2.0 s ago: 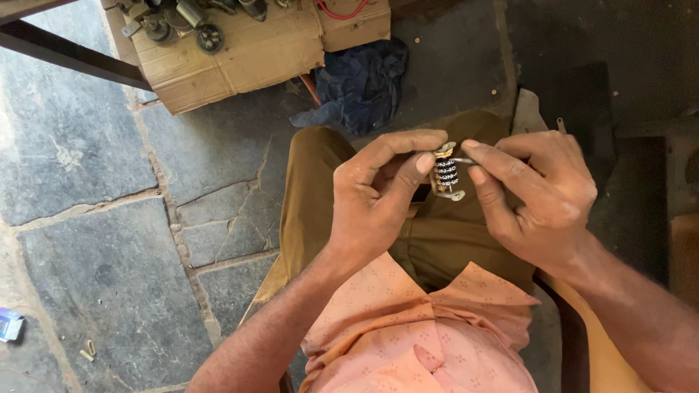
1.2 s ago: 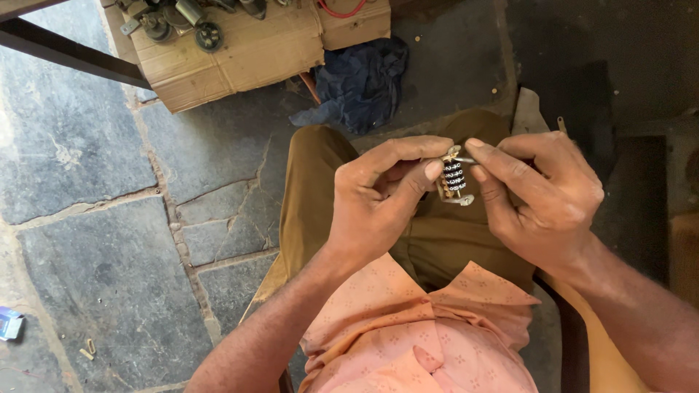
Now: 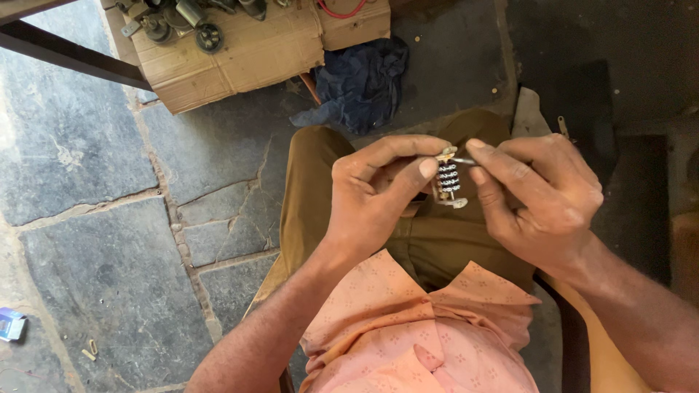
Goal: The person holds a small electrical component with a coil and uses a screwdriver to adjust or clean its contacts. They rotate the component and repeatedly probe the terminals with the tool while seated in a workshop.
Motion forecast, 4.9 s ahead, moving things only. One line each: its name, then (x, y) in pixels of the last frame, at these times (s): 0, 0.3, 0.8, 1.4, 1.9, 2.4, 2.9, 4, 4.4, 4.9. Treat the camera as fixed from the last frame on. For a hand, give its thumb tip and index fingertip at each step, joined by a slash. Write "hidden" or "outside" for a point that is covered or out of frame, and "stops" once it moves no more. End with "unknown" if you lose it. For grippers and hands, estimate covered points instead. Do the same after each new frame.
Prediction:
small component with black numbered wheels: (448, 178) (441, 175) (439, 180) (435, 182) (431, 183) (431, 182) (424, 183) (426, 190) (428, 192) (426, 186)
flat metal screwdriver: (472, 163) (472, 158) (467, 164) (466, 167) (461, 168) (454, 169) (454, 174) (455, 178) (452, 181) (457, 175)
left hand: (431, 163)/(439, 144) (425, 158)/(437, 141) (424, 160)/(439, 145) (423, 161)/(439, 152) (414, 168)/(439, 150) (403, 174)/(438, 147) (404, 170)/(433, 151) (411, 179)/(436, 156) (412, 183)/(439, 160) (404, 173)/(434, 151)
right hand: (474, 163)/(475, 145) (477, 158)/(479, 143) (470, 164)/(471, 151) (471, 165)/(469, 150) (482, 171)/(471, 155) (469, 169)/(462, 154) (465, 178)/(460, 162) (461, 183)/(460, 173) (459, 190)/(456, 176) (461, 177)/(466, 164)

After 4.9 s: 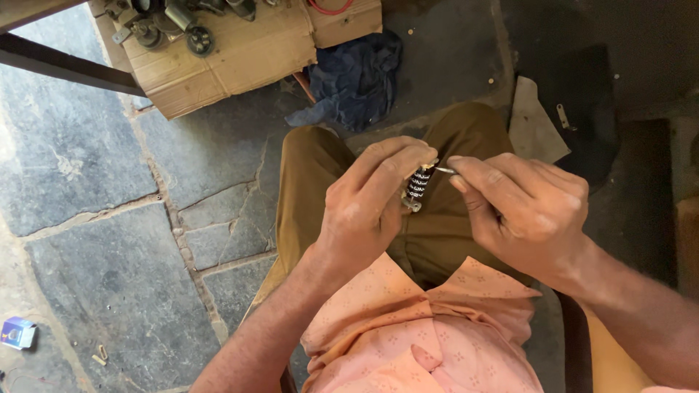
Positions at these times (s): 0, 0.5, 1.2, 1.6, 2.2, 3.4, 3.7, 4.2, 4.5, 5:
small component with black numbered wheels: (418, 183) (423, 189) hidden hidden (413, 179) (400, 344) (390, 362) (373, 358) (389, 340) (424, 346)
flat metal screwdriver: (450, 171) (449, 174) (449, 179) (446, 179) (468, 134) (457, 348) (470, 388) (467, 368) (465, 357) (449, 331)
left hand: (397, 171)/(425, 148) (407, 180)/(432, 151) (418, 188)/(429, 157) (418, 189)/(431, 159) (396, 156)/(410, 141) (397, 326)/(409, 324) (383, 335)/(390, 329) (373, 349)/(378, 334) (391, 344)/(389, 325) (425, 358)/(415, 326)
right hand: (455, 173)/(459, 160) (462, 171)/(458, 156) (455, 184)/(457, 177) (453, 190)/(453, 187) (471, 146)/(466, 142) (465, 359)/(464, 340) (459, 368)/(461, 349) (468, 372)/(474, 354) (467, 355)/(472, 340) (445, 344)/(436, 339)

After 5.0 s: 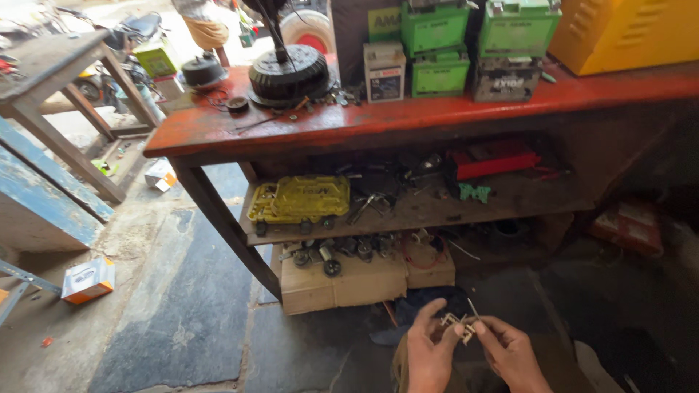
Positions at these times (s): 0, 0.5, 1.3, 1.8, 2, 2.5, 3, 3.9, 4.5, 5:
small component with black numbered wheels: (459, 326) (416, 224) (384, 164) (387, 166) (389, 175) (393, 178) (391, 180) (388, 176) (397, 177) (396, 181)
flat metal screwdriver: (477, 316) (448, 229) (414, 167) (426, 163) (428, 181) (428, 183) (427, 186) (421, 186) (426, 186) (421, 192)
left hand: (461, 328)/(448, 307) (419, 234)/(409, 209) (385, 173)/(368, 144) (388, 174)/(366, 173) (394, 185)/(369, 169) (392, 189)/(378, 169) (397, 189)/(374, 181) (391, 187)/(384, 172) (391, 186)/(393, 168) (393, 188)/(394, 174)
right hand: (476, 326)/(468, 325) (433, 240)/(432, 229) (397, 179)/(406, 166) (394, 181)/(407, 146) (403, 191)/(408, 158) (400, 198)/(408, 163) (402, 198)/(407, 161) (397, 197)/(404, 159) (403, 197)/(406, 166) (397, 207)/(401, 165)

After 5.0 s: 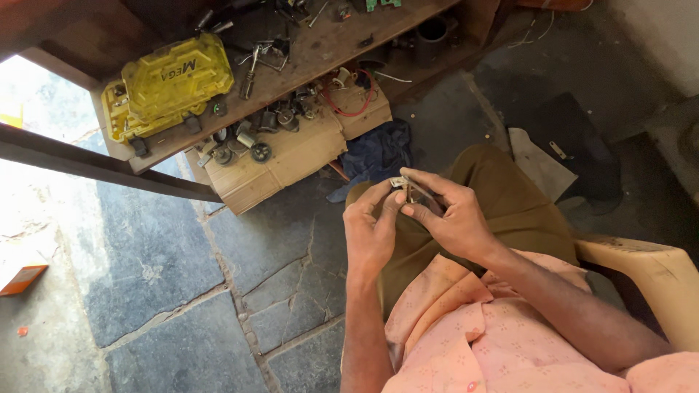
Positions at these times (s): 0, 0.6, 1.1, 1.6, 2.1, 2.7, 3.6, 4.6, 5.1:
small component with black numbered wheels: (402, 187) (402, 185) (396, 187) (397, 184) (395, 186) (417, 231) (412, 209) (395, 200) (388, 199)
flat metal screwdriver: (426, 194) (426, 191) (417, 193) (420, 198) (404, 195) (436, 238) (430, 211) (418, 189) (408, 187)
left hand: (400, 193)/(399, 180) (406, 193)/(396, 182) (403, 193)/(391, 179) (397, 191)/(397, 176) (392, 194)/(390, 182) (424, 233)/(412, 229) (409, 217)/(396, 206) (394, 211)/(392, 192) (382, 209)/(373, 186)
right hand: (405, 210)/(405, 172) (406, 205)/(408, 176) (401, 207)/(400, 178) (402, 207)/(403, 172) (394, 210)/(393, 176) (423, 245)/(422, 228) (410, 233)/(412, 214) (405, 204)/(405, 185) (394, 206)/(396, 193)

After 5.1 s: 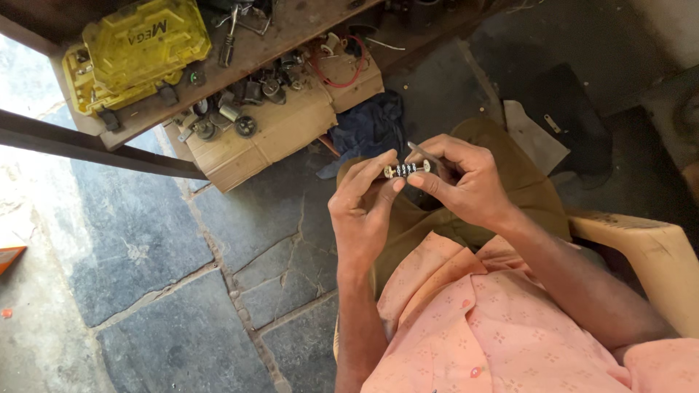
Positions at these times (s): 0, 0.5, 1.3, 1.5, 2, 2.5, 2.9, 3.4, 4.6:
small component with black numbered wheels: (406, 169) (405, 172) (402, 169) (405, 169) (407, 169) (404, 168) (388, 166) (383, 158) (390, 153)
flat metal screwdriver: (428, 156) (418, 170) (431, 160) (429, 172) (453, 125) (488, 150) (481, 160) (433, 224) (452, 214)
left hand: (400, 181)/(390, 155) (398, 179)/(391, 152) (395, 179)/(383, 155) (399, 179)/(387, 154) (400, 179)/(388, 159) (396, 180)/(385, 158) (382, 177)/(368, 155) (375, 172)/(360, 157) (386, 171)/(368, 151)
right hand: (413, 177)/(415, 163) (409, 181)/(408, 162) (408, 183)/(412, 148) (407, 183)/(410, 154) (460, 127)/(441, 106) (470, 156)/(459, 124) (456, 162)/(434, 135) (399, 201)/(404, 192) (424, 194)/(430, 183)

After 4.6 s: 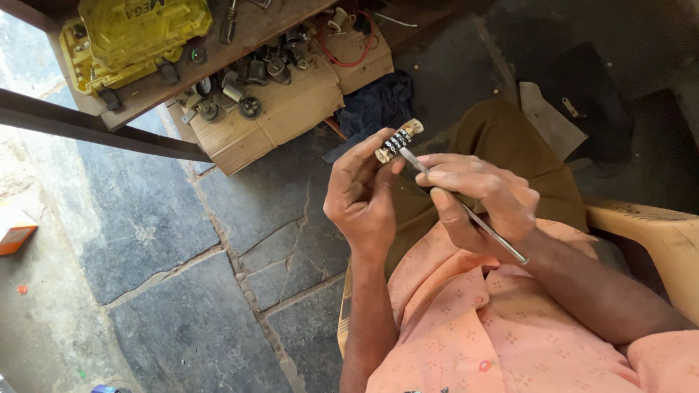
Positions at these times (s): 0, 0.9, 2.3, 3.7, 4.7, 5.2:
small component with black numbered wheels: (399, 141) (392, 144) (378, 150) (369, 145) stops
flat metal screwdriver: (464, 207) (421, 215) (422, 209) (424, 205) (441, 192) (419, 196)
left hand: (394, 160)/(375, 139) (380, 159)/(369, 149) (386, 159)/(369, 138) (371, 155)/(361, 137) stops
right hand: (435, 185)/(442, 174) (405, 189)/(401, 181) (408, 190)/(404, 175) (400, 186)/(400, 177) (417, 172)/(407, 166) (398, 188)/(399, 157)

